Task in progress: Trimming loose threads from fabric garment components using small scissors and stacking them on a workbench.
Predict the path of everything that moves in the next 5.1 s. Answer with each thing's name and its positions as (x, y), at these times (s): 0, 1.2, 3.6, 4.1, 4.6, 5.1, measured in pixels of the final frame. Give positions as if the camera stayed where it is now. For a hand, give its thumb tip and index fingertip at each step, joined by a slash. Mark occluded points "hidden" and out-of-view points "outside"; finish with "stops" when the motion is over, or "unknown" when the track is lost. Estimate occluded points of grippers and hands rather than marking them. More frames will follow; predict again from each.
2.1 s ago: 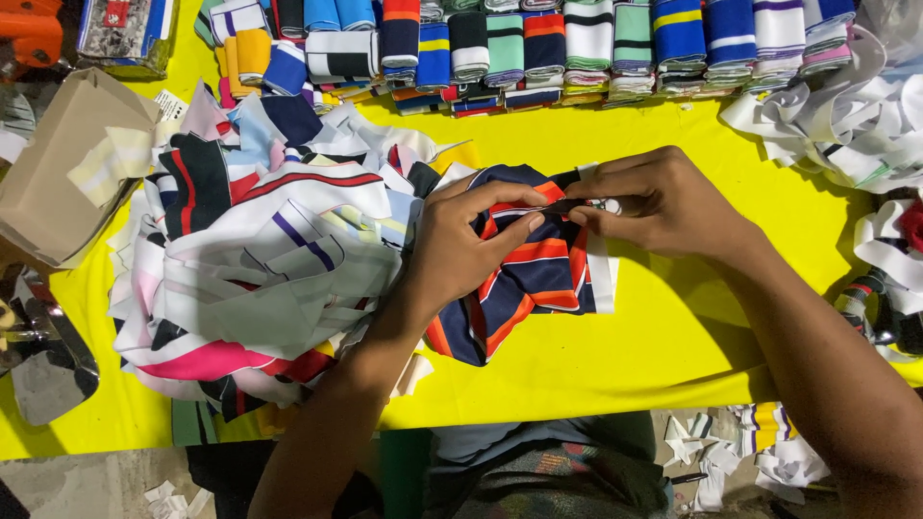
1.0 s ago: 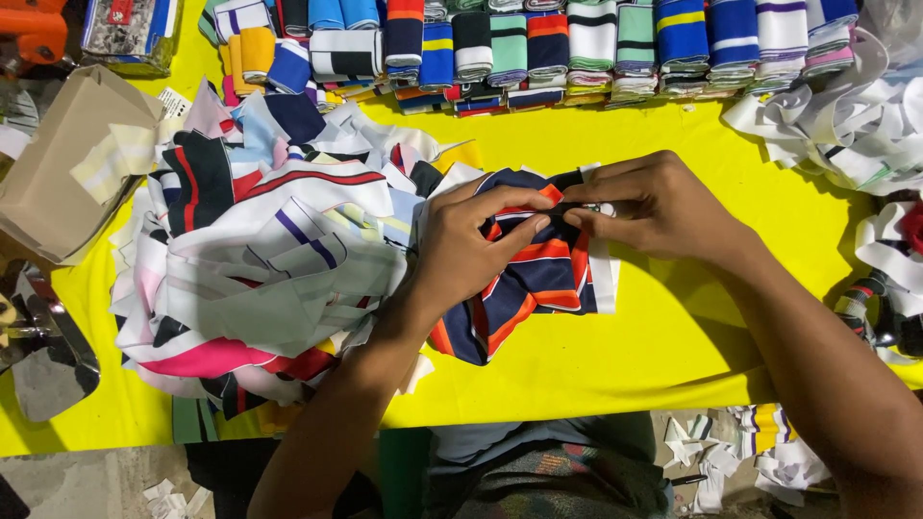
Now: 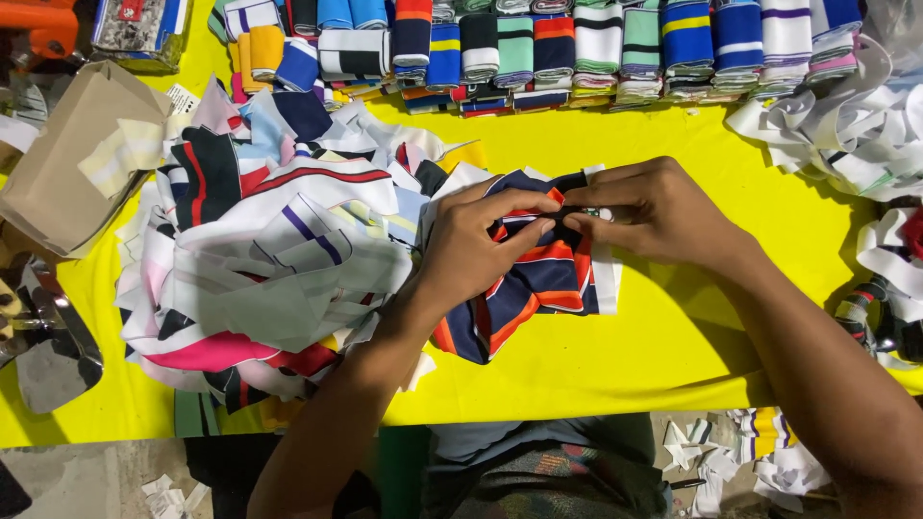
small thread snips with white-wrapped handle: (584, 213) (585, 207) (636, 212) (636, 212) (636, 212) (622, 201)
left hand: (549, 220)/(559, 204) (538, 218)/(552, 196) (532, 210)/(546, 191) (537, 211)/(549, 192) (532, 208)/(542, 170) (526, 196)/(541, 189)
right hand: (572, 224)/(553, 207) (578, 215)/(559, 200) outside unknown

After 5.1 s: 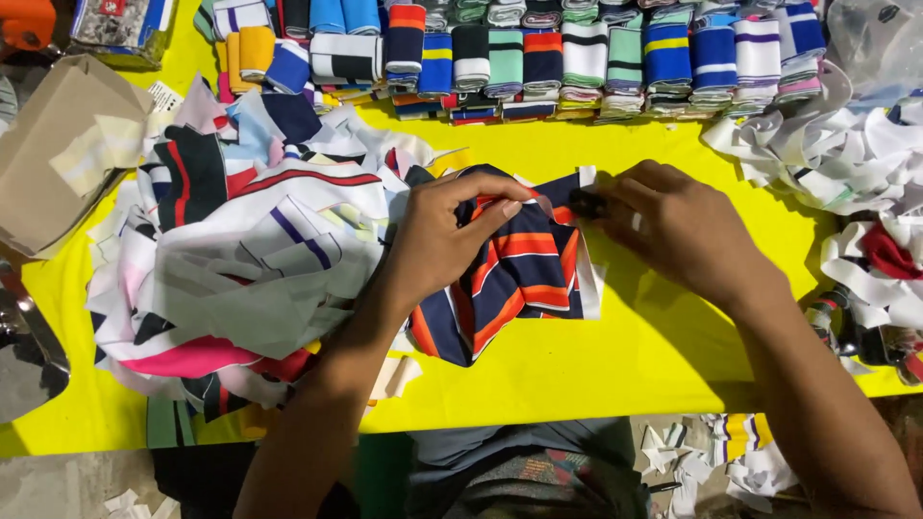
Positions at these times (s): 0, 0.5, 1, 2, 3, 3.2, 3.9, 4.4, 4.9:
small thread snips with white-wrapped handle: (606, 209) (607, 197) (568, 227) (568, 231) (563, 229) (565, 230) stops
left hand: (515, 202)/(530, 195) (519, 209)/(523, 184) (520, 224)/(534, 209) (527, 240)/(541, 216) (528, 242)/(545, 218) stops
right hand: (604, 226)/(596, 190) (600, 219)/(583, 184) (564, 242)/(545, 222) (565, 246)/(550, 228) (565, 241)/(551, 224) stops

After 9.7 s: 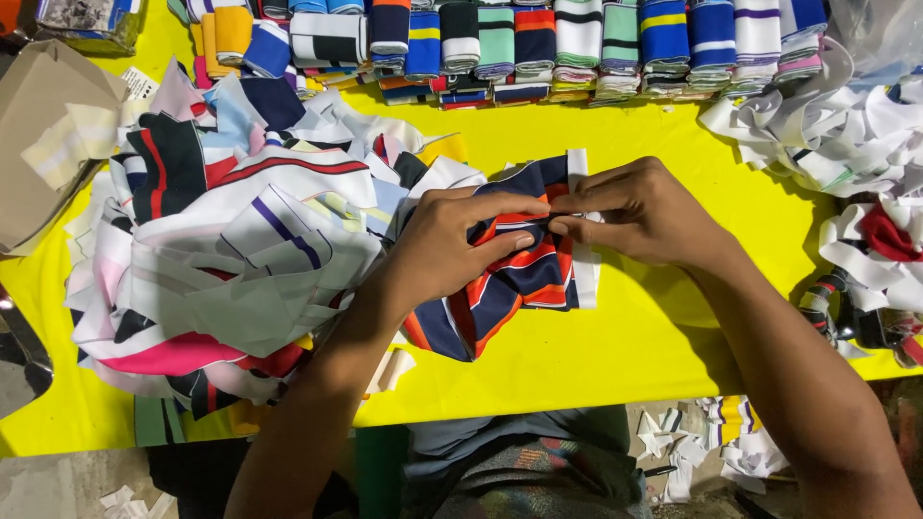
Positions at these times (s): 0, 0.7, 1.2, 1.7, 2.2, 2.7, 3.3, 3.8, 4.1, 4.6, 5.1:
navy and orange striped fabric: (496, 267) (496, 263) (510, 243) (508, 248) (506, 247) (504, 243) (503, 250) stops
small thread snips with white-wrapped handle: (567, 218) (590, 216) (646, 177) (646, 188) (616, 170) (629, 158) (593, 161) (578, 180) (567, 195) stops
left hand: (527, 235)/(549, 205) (518, 215)/(541, 192) (519, 221)/(529, 173) (512, 228)/(490, 212) (486, 197)/(530, 188) (495, 205)/(534, 215) (508, 207)/(529, 202) (508, 210)/(536, 199) (511, 211)/(535, 205) (515, 212)/(539, 196) (506, 210)/(534, 186)
right hand: (555, 223)/(534, 208) (578, 238)/(558, 215) (593, 197)/(610, 179) (608, 210)/(625, 203) (576, 187)/(587, 185) (590, 173)/(591, 179) (586, 173)/(570, 156) (584, 186)/(562, 192) (581, 183)/(554, 200) (577, 197)/(553, 191) (577, 199)/(553, 191)

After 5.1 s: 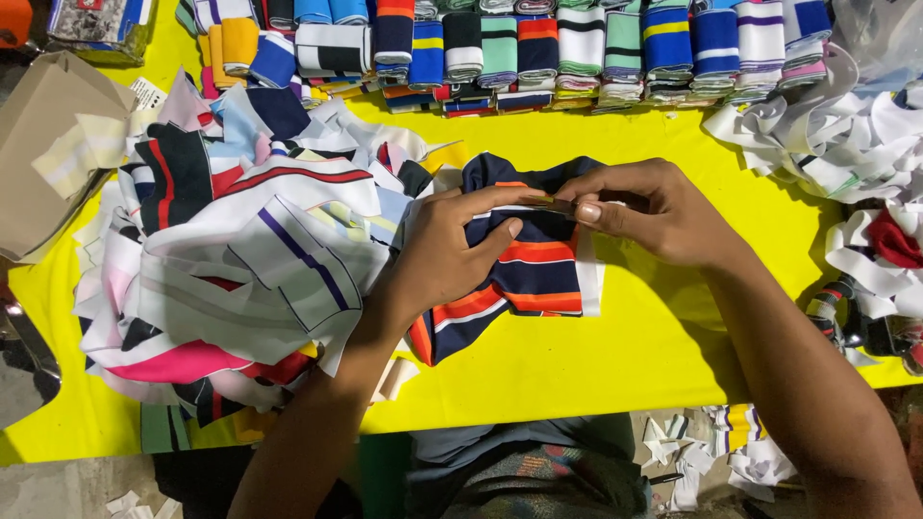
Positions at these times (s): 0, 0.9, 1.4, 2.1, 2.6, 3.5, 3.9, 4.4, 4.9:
left hand: (508, 218)/(537, 194) (514, 206)/(534, 189) (514, 206)/(530, 190) (523, 214)/(540, 191) (523, 218)/(545, 198) (526, 223)/(547, 203) stops
right hand: (579, 206)/(555, 198) (566, 222)/(549, 204) (570, 221)/(550, 206) (574, 215)/(556, 204) (565, 216)/(546, 201) stops

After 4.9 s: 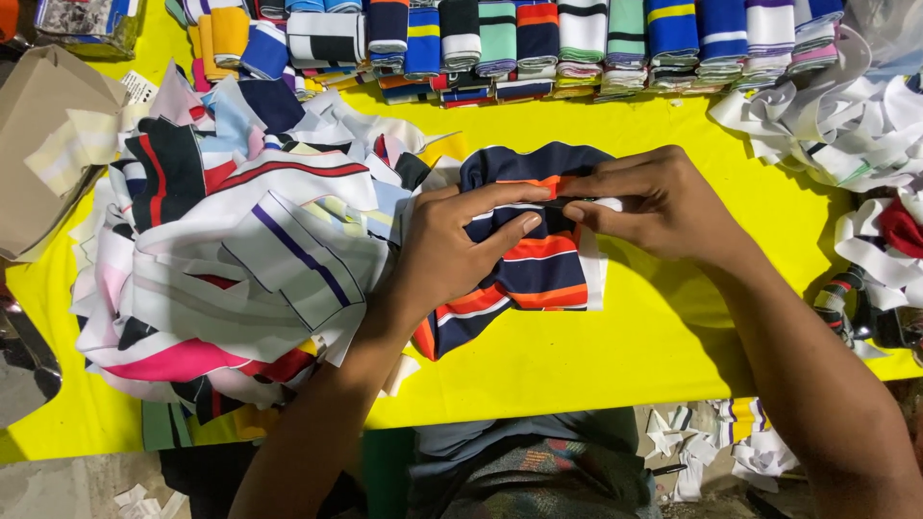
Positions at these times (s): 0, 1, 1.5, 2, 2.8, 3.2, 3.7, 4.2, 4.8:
left hand: (530, 217)/(548, 195) (532, 217)/(549, 194) (516, 200)/(533, 189) (500, 192)/(540, 185) (520, 204)/(536, 181) stops

